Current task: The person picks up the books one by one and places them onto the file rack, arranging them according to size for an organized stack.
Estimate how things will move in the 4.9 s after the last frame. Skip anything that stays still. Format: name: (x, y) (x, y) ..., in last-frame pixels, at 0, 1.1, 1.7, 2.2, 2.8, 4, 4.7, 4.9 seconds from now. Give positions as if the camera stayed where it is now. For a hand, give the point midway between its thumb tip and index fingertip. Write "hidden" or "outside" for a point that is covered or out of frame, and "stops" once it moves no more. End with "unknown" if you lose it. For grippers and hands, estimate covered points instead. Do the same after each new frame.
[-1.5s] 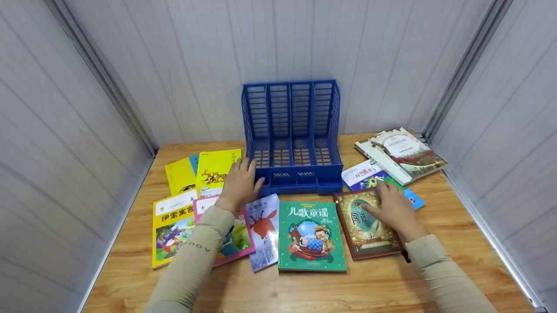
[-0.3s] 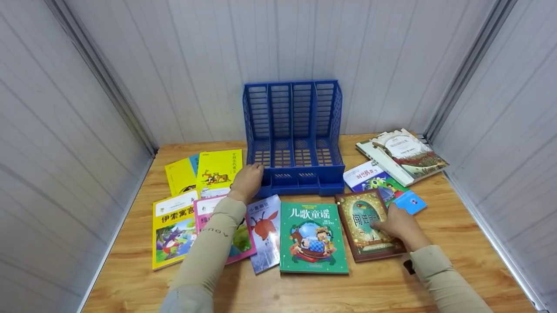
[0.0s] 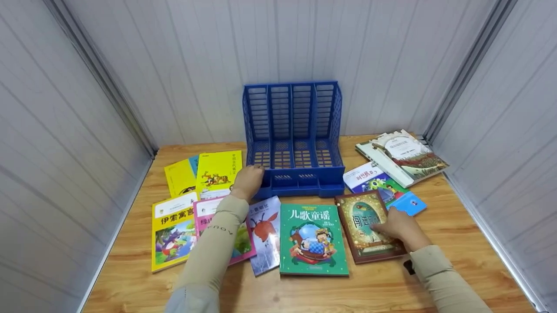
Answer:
brown book with ornate gold and teal cover: (369, 227) (369, 227) (369, 226) (369, 222) (370, 221) (369, 198) (357, 193) (352, 193)
left hand: (258, 170) (260, 170) (259, 170) (259, 170) (257, 171) (264, 169) (274, 173) (281, 174)
right hand: (378, 218) (377, 226) (376, 223) (374, 212) (377, 207) (376, 189) (362, 187) (357, 187)

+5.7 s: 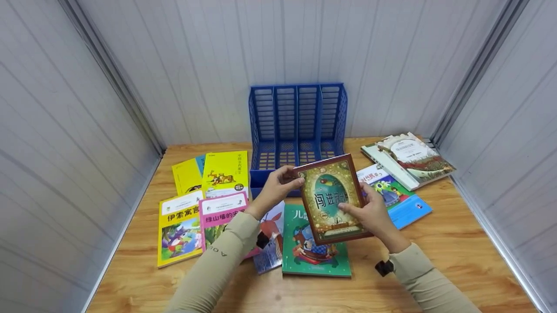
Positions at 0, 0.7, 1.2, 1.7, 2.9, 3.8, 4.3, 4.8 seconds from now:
brown book with ornate gold and teal cover: (334, 200) (320, 206) (319, 207) (316, 204) (290, 175) (263, 149) (253, 136) (246, 130)
left hand: (300, 175) (303, 178) (302, 177) (301, 174) (275, 149) (247, 126) (240, 113) (232, 108)
right hand: (339, 192) (326, 200) (326, 200) (324, 197) (324, 183) (327, 169) stops

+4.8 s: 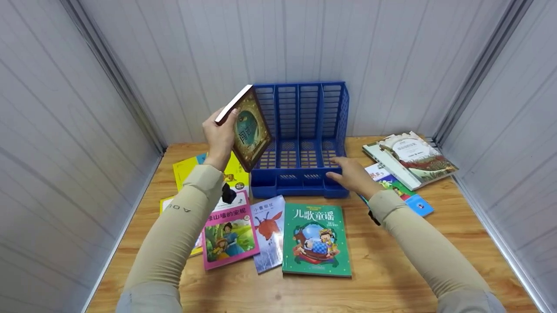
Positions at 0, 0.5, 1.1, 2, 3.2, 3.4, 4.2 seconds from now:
brown book with ornate gold and teal cover: (247, 129) (252, 129) (255, 130) (260, 139) (265, 143) (263, 140) (257, 142)
left hand: (233, 107) (241, 110) (243, 116) (252, 130) (256, 140) (255, 136) (247, 135)

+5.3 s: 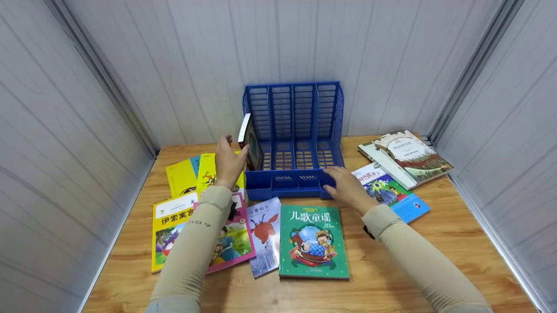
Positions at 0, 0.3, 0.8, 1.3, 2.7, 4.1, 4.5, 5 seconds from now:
left hand: (237, 138) (243, 144) (260, 161) (267, 169) (264, 169) (266, 168) (280, 175) (296, 198)
right hand: (321, 177) (321, 187) (319, 201) (316, 212) (317, 216) (322, 210) stops

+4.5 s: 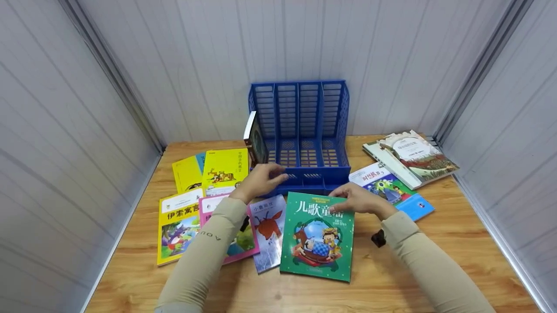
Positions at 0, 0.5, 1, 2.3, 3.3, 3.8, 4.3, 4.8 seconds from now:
green nursery rhyme book: (318, 237) (318, 235) (317, 230) (307, 192) (281, 142) (266, 129) (250, 124) (253, 127)
left hand: (284, 173) (300, 195) (302, 205) (285, 176) (255, 142) (242, 137) (232, 134) (241, 135)
right hand: (325, 206) (325, 205) (323, 202) (335, 161) (339, 162) (333, 167) stops

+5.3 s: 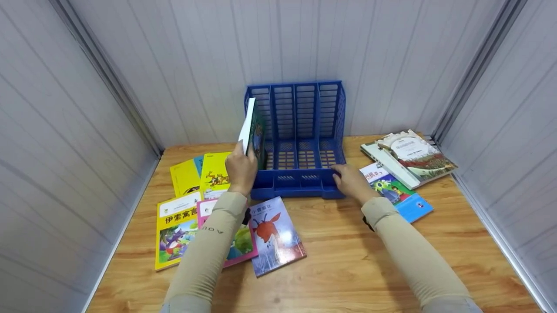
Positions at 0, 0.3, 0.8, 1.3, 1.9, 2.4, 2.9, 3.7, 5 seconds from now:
left hand: (247, 140) (246, 141) (252, 144) (250, 143) (248, 148) (250, 160) (255, 170) (264, 192) (272, 224)

